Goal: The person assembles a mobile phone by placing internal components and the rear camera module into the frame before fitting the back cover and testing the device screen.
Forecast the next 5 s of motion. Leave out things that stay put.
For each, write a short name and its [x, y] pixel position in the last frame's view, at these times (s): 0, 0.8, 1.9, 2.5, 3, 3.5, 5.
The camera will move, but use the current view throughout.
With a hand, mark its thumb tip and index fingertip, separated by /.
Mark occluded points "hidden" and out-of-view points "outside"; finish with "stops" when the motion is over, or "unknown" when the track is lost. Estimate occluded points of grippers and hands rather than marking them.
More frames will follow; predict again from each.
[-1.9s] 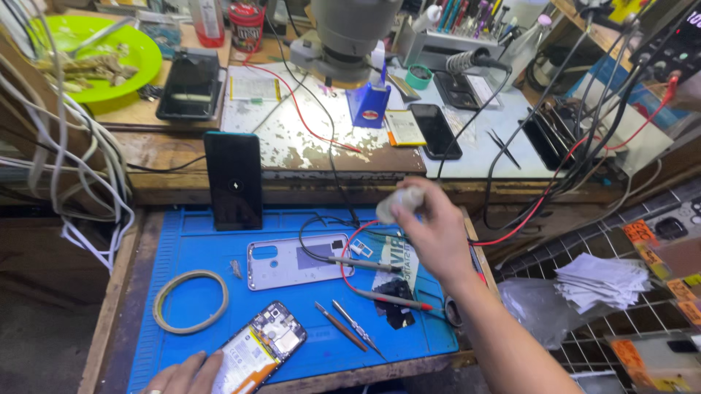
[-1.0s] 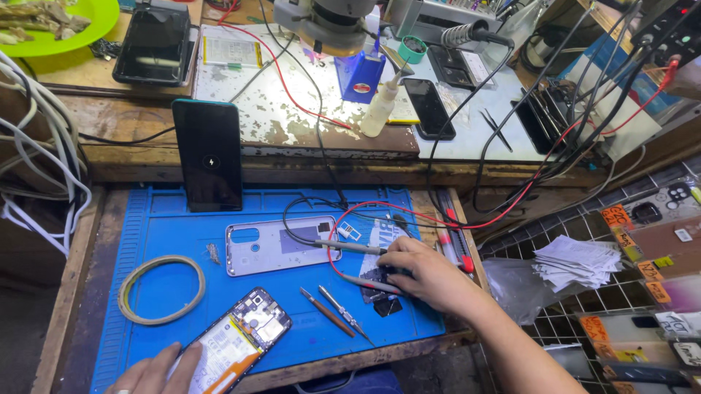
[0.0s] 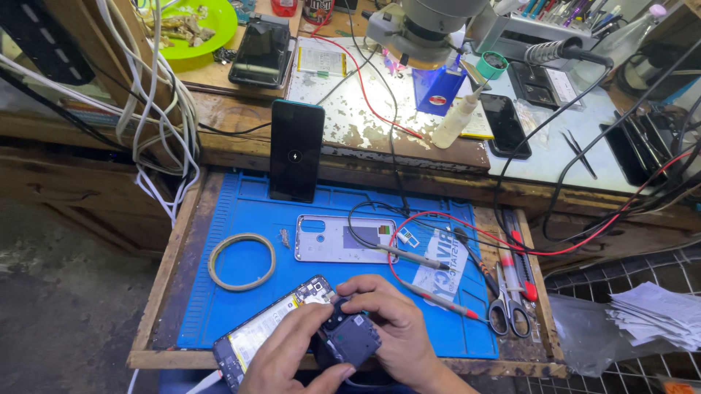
opened phone with exposed battery: [272, 332] [260, 323] [277, 321] [281, 317] [286, 317] [287, 312] [292, 311]
black camera and motherboard cover: [349, 335] [323, 330] [301, 291] [306, 295] [310, 295] [306, 289] [346, 294]
left hand: [347, 371]/[328, 308] [323, 357]/[305, 306] [310, 358]/[297, 297] [306, 349]/[300, 290] [303, 347]/[286, 275] [310, 343]/[285, 271] [309, 310]/[302, 291]
right hand: [346, 331]/[344, 310] [342, 356]/[330, 328] [330, 321]/[299, 284] [346, 320]/[321, 303] [330, 320]/[317, 279] [314, 322]/[313, 272] [351, 322]/[360, 281]

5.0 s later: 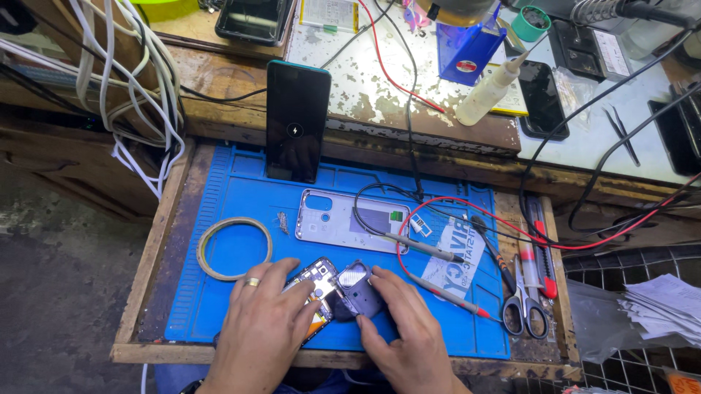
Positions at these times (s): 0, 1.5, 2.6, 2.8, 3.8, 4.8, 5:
opened phone with exposed battery: [298, 306] [290, 309] [291, 321] [291, 329] [303, 362] stops
black camera and motherboard cover: [358, 291] [323, 285] [332, 299] [330, 307] [338, 340] stops
left hand: [316, 306]/[309, 284] [308, 340]/[298, 310] [315, 342]/[320, 298] [310, 348]/[314, 303] [311, 354]/[315, 336] [318, 349]/[321, 336] [314, 349]/[320, 331]
right hand: [362, 320]/[375, 276] [325, 323]/[336, 282] [333, 283]/[325, 266] [335, 293]/[328, 278] [347, 325]/[336, 319] [352, 329]/[338, 321] [348, 325]/[333, 318]

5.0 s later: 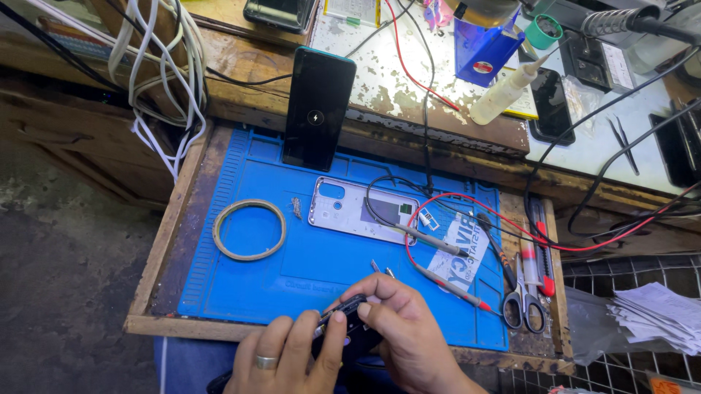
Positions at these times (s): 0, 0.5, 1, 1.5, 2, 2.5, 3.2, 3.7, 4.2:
opened phone with exposed battery: [318, 341] [318, 364] [317, 350] [295, 328] [285, 301] [286, 296] [284, 303] stops
black camera and motherboard cover: [352, 322] [334, 327] [331, 301] [306, 280] [298, 260] [300, 260] [298, 265] [293, 264] [293, 263]
left hand: [327, 330]/[335, 313] [350, 372]/[305, 307] [305, 314]/[317, 298] [280, 291]/[295, 262] [271, 261]/[287, 242] [275, 254]/[288, 244] [270, 260]/[285, 249] [273, 291]/[280, 242] [271, 288]/[282, 242]
right hand: [362, 308]/[347, 302] [346, 326]/[330, 303] [331, 318]/[333, 278] [312, 305]/[295, 256] [302, 281]/[277, 244] [311, 284]/[279, 245] [306, 296]/[278, 252] [304, 293]/[276, 253] [303, 279]/[281, 236]

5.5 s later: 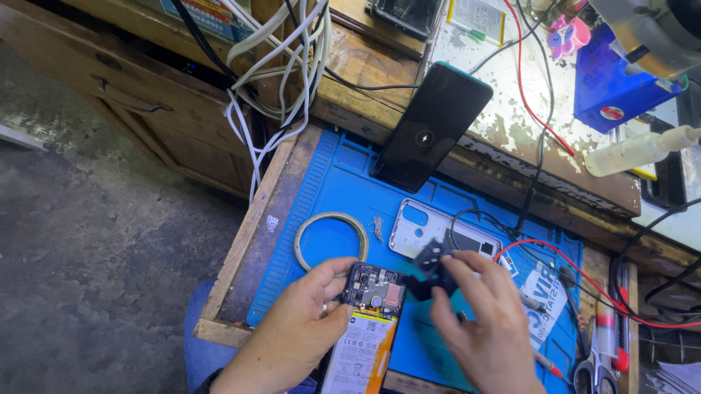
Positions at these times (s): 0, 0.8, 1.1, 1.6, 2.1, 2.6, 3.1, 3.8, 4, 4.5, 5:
opened phone with exposed battery: [364, 334] [375, 342] [373, 343] [371, 341] [370, 345] [366, 342] [367, 341] [371, 344] stops
black camera and motherboard cover: [436, 269] [448, 275] [448, 275] [448, 275] [448, 275] [448, 275] [446, 281] [442, 291] [408, 302] [409, 302] [428, 311]
left hand: [356, 314]/[370, 267] [354, 317]/[366, 277] [356, 308]/[369, 281] [357, 306]/[369, 280] [368, 307]/[367, 284] [363, 305]/[364, 277] [367, 299]/[367, 275] [369, 294]/[377, 279] [368, 303]/[373, 266] [378, 313]/[375, 293] [382, 327]/[388, 310]
right hand: [436, 294]/[448, 261] [385, 295]/[380, 286] [380, 294]/[379, 292] [381, 304]/[376, 288] [389, 307]/[377, 283] [399, 307]/[387, 284] [448, 327]/[467, 286] [471, 302]/[468, 289] [442, 309]/[437, 298] [437, 310]/[432, 300] [458, 320]/[451, 308]

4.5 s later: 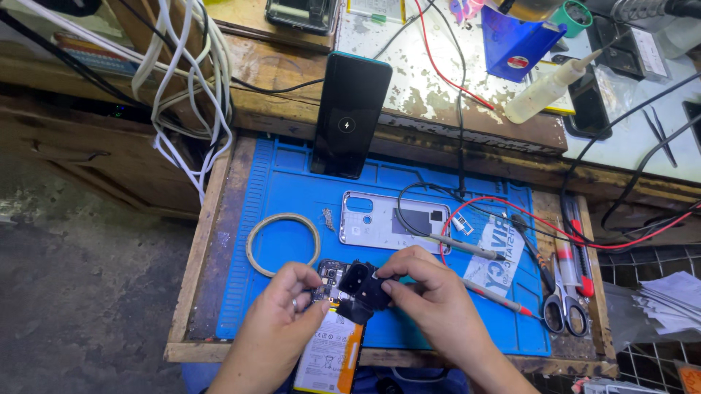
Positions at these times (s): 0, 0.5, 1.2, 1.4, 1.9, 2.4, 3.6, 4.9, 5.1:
black camera and motherboard cover: [365, 287] [385, 290] [369, 288] [369, 291] [356, 284] [353, 283] stops
left hand: [331, 304]/[326, 286] [337, 316]/[341, 299] [340, 318]/[339, 307] [340, 315]/[336, 302] [336, 314]/[331, 305] [336, 307]/[334, 296] [339, 306]/[328, 280] [328, 312]/[333, 270] [329, 311]/[333, 271]
right hand: [386, 287]/[379, 279] [408, 291]/[400, 282] [390, 292]/[383, 281] [386, 297]/[379, 284] [374, 288]/[366, 273] [377, 306]/[364, 291] [350, 334]/[343, 313] [360, 326]/[359, 290] [364, 323]/[362, 288]

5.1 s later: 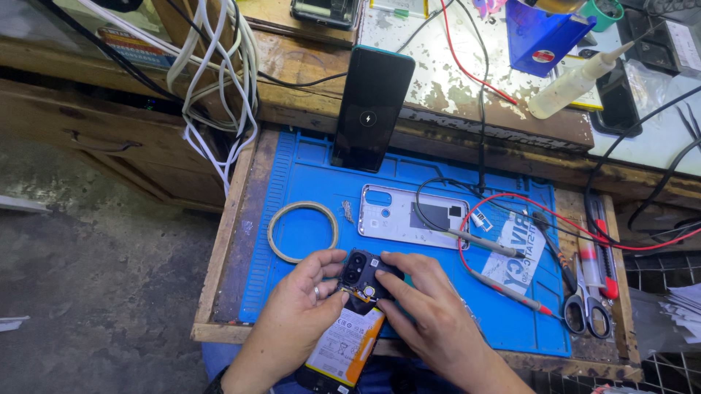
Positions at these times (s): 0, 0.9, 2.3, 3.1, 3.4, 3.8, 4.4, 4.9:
black camera and motherboard cover: [368, 274] [370, 276] [378, 286] [375, 294] [376, 294] [377, 298] [379, 300] [379, 314]
left hand: [348, 296]/[353, 258] [348, 292]/[353, 264] [356, 275]/[363, 269] [357, 281]/[364, 279] [356, 283]/[363, 274] [359, 286]/[365, 279] [361, 340]/[346, 281] [370, 323]/[382, 316]
right hand: [382, 309]/[381, 274] [385, 308]/[391, 277] [392, 308]/[389, 273] [374, 285]/[367, 277] [381, 280]/[374, 280] [379, 284]/[374, 285] [391, 285]/[384, 280] [399, 305]/[391, 299]

